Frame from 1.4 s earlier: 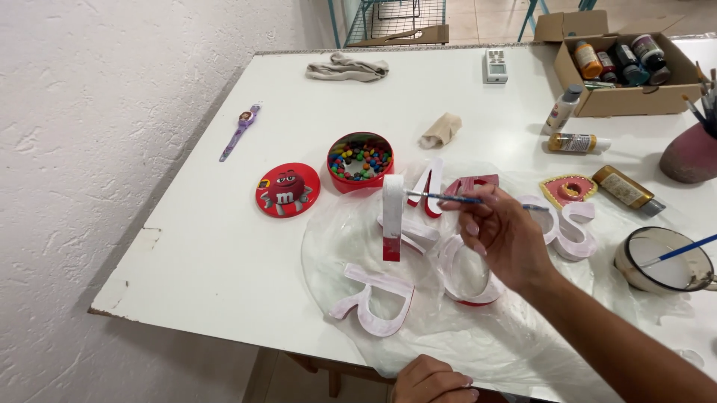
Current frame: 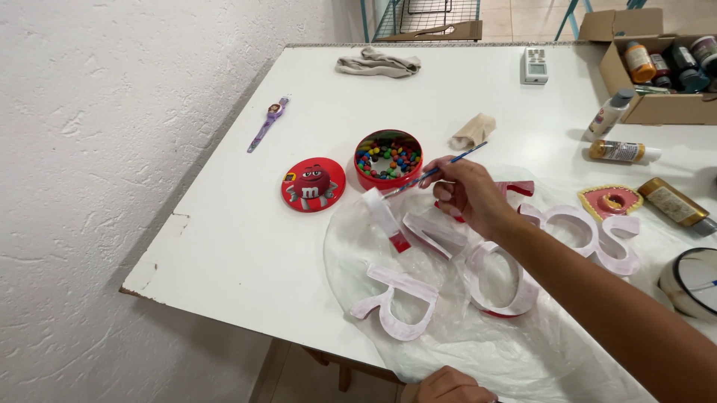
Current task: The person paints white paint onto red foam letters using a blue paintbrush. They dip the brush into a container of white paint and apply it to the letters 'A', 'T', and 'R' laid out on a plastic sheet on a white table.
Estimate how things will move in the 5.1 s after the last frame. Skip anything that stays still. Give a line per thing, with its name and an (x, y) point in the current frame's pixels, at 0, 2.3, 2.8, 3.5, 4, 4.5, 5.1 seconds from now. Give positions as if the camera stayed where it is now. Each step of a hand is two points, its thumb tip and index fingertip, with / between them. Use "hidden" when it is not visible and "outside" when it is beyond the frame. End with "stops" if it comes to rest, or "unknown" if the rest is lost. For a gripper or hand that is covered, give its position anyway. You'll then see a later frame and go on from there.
blue paintbrush with white-coated tip: (431, 172) hidden outside (454, 222) (434, 192) (508, 216) (704, 377)
small white paint cap: hidden outside (373, 325) (332, 224) (340, 203) (334, 202) (322, 190)
white-painted foam letter A: (385, 219) (363, 237) stops
white-painted V-shaped foam letter: (432, 235) (432, 235) (432, 235) (429, 234) (416, 219) (412, 207) (412, 207)
left hand: (484, 392)/(494, 400) outside (382, 336)/(352, 283) (337, 242)/(323, 188) (343, 219)/(329, 174) (339, 216)/(321, 172) (325, 202)/(299, 166)

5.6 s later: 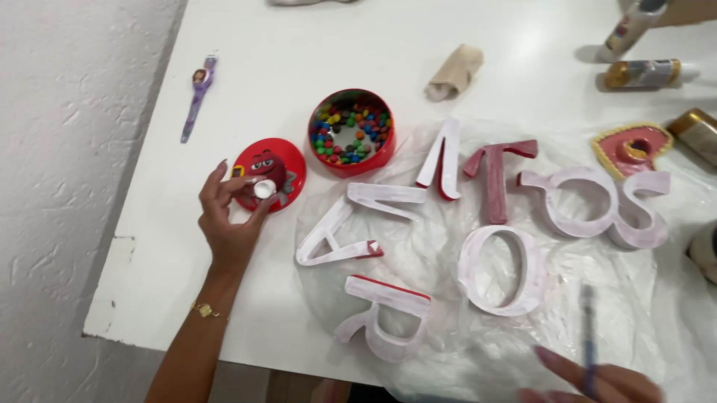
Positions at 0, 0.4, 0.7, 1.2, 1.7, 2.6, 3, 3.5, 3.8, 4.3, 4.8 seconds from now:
blue paintbrush with white-coated tip: (565, 344) (449, 326) (438, 318) outside outside (447, 367) (499, 361) (501, 322) (485, 307) (484, 317) (491, 318)
small white paint cap: (264, 189) (263, 189) (259, 189) (260, 188) (344, 304) (388, 324) stops
white-painted foam letter A: (333, 238) (333, 238) (333, 238) (333, 238) (333, 238) (333, 238) (333, 238) (326, 238) (315, 235) stops
white-painted foam letter R: (385, 317) (385, 317) (383, 316) (634, 333) (643, 322) stops
left hand: (275, 196)/(224, 166) (272, 197)/(220, 165) (269, 198)/(215, 165) (270, 200)/(235, 172) (350, 313)/(350, 283) (383, 332)/(376, 283) (375, 341)/(367, 288) (296, 272)/(297, 246) (273, 256)/(278, 234) (241, 182)/(245, 172) (287, 288)/(290, 233)

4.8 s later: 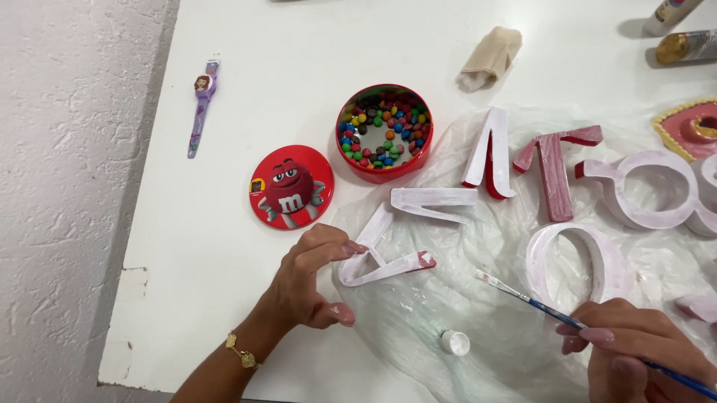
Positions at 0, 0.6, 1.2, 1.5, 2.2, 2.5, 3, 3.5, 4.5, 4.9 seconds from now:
blue paintbrush with white-coated tip: (599, 334) (585, 343) (552, 263) (537, 233) (516, 244) (525, 231) (521, 226) (524, 229) (510, 256) (534, 257)
left hand: (351, 321)/(344, 255) (383, 327)/(353, 286) (384, 327)/(356, 288) (384, 326)/(356, 287) (385, 320)/(356, 287) (385, 320)/(356, 287) (387, 320)/(357, 286) (387, 321)/(359, 286) (384, 322)/(357, 286) (379, 322)/(354, 287)
right hand: (627, 355)/(591, 332) (630, 372)/(587, 351) (512, 261)/(495, 258) (494, 241)/(485, 264) (476, 249)/(466, 254) (478, 240)/(469, 247) (478, 233)/(469, 241) (478, 237)/(468, 240) (470, 256)/(461, 251) (492, 253)/(486, 254)

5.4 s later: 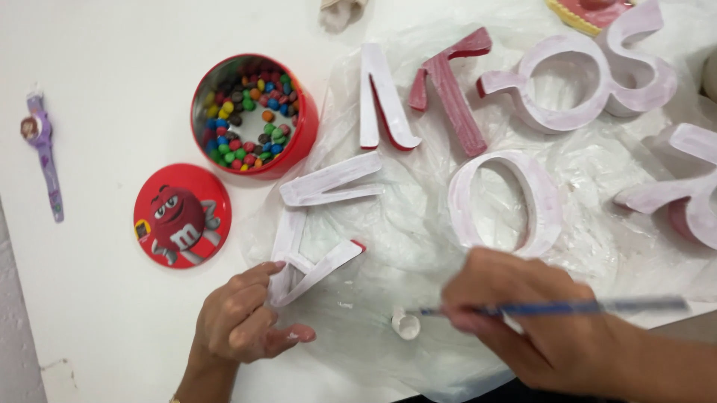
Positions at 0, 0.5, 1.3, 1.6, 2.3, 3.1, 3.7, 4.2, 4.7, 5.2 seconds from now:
blue paintbrush with white-coated tip: (543, 308) (495, 358) (412, 350) (415, 355) (417, 354) (411, 361) (423, 343) (424, 344) (424, 351) (414, 353)
right hand: (456, 312)/(445, 310) (437, 353)/(430, 349) (391, 332)/(374, 321) (388, 330)/(372, 320) (387, 330)/(366, 319) (381, 334)/(362, 324) (391, 321)/(371, 312) (396, 319)/(377, 311) (395, 325)/(380, 313) (385, 321)/(373, 309)

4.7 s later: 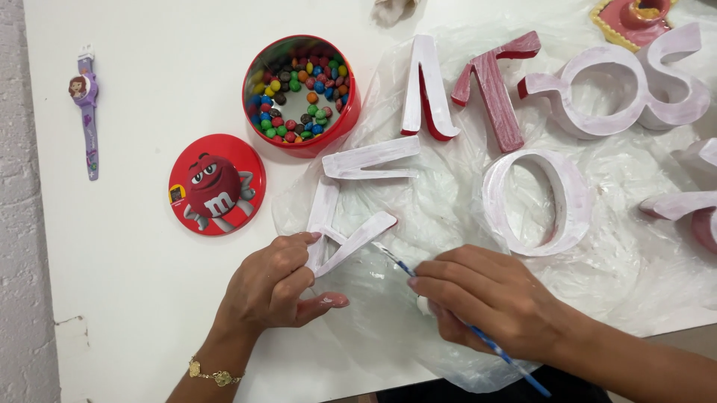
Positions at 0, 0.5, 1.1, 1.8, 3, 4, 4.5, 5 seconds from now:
blue paintbrush with white-coated tip: (460, 319) (447, 324) (466, 295) (491, 295) (496, 237) (472, 305) (476, 301) (479, 288)
right hand: (433, 294)/(419, 281) (419, 293)/(409, 280) (433, 282)/(431, 262) (454, 273)/(443, 268) (459, 223)/(452, 235) (446, 273)/(435, 267) (447, 266)/(435, 263) (449, 262)/(436, 256)

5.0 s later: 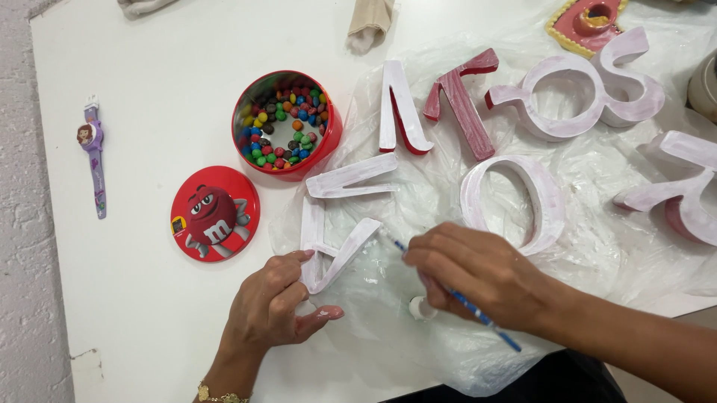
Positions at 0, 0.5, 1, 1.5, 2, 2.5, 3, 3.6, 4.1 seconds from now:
blue paintbrush with white-coated tip: (450, 290) (445, 295) (446, 286) (448, 269) (446, 259) (458, 213) (455, 203) (348, 200) (338, 207)
left hand: (339, 315)/(303, 290) (340, 316)/(304, 289) (340, 315)/(305, 290) (341, 314)/(305, 290) (341, 315)/(306, 291) (340, 315)/(305, 291) (341, 315)/(305, 291) (209, 288)/(209, 269) (226, 250)/(202, 251)
right hand: (421, 268)/(409, 263) (415, 275)/(401, 269) (413, 270)/(406, 262) (411, 256)/(406, 255) (420, 246)/(408, 245) (429, 208)/(419, 219) (429, 203)/(418, 213) (323, 215)/(328, 217) (312, 216)/(320, 222)

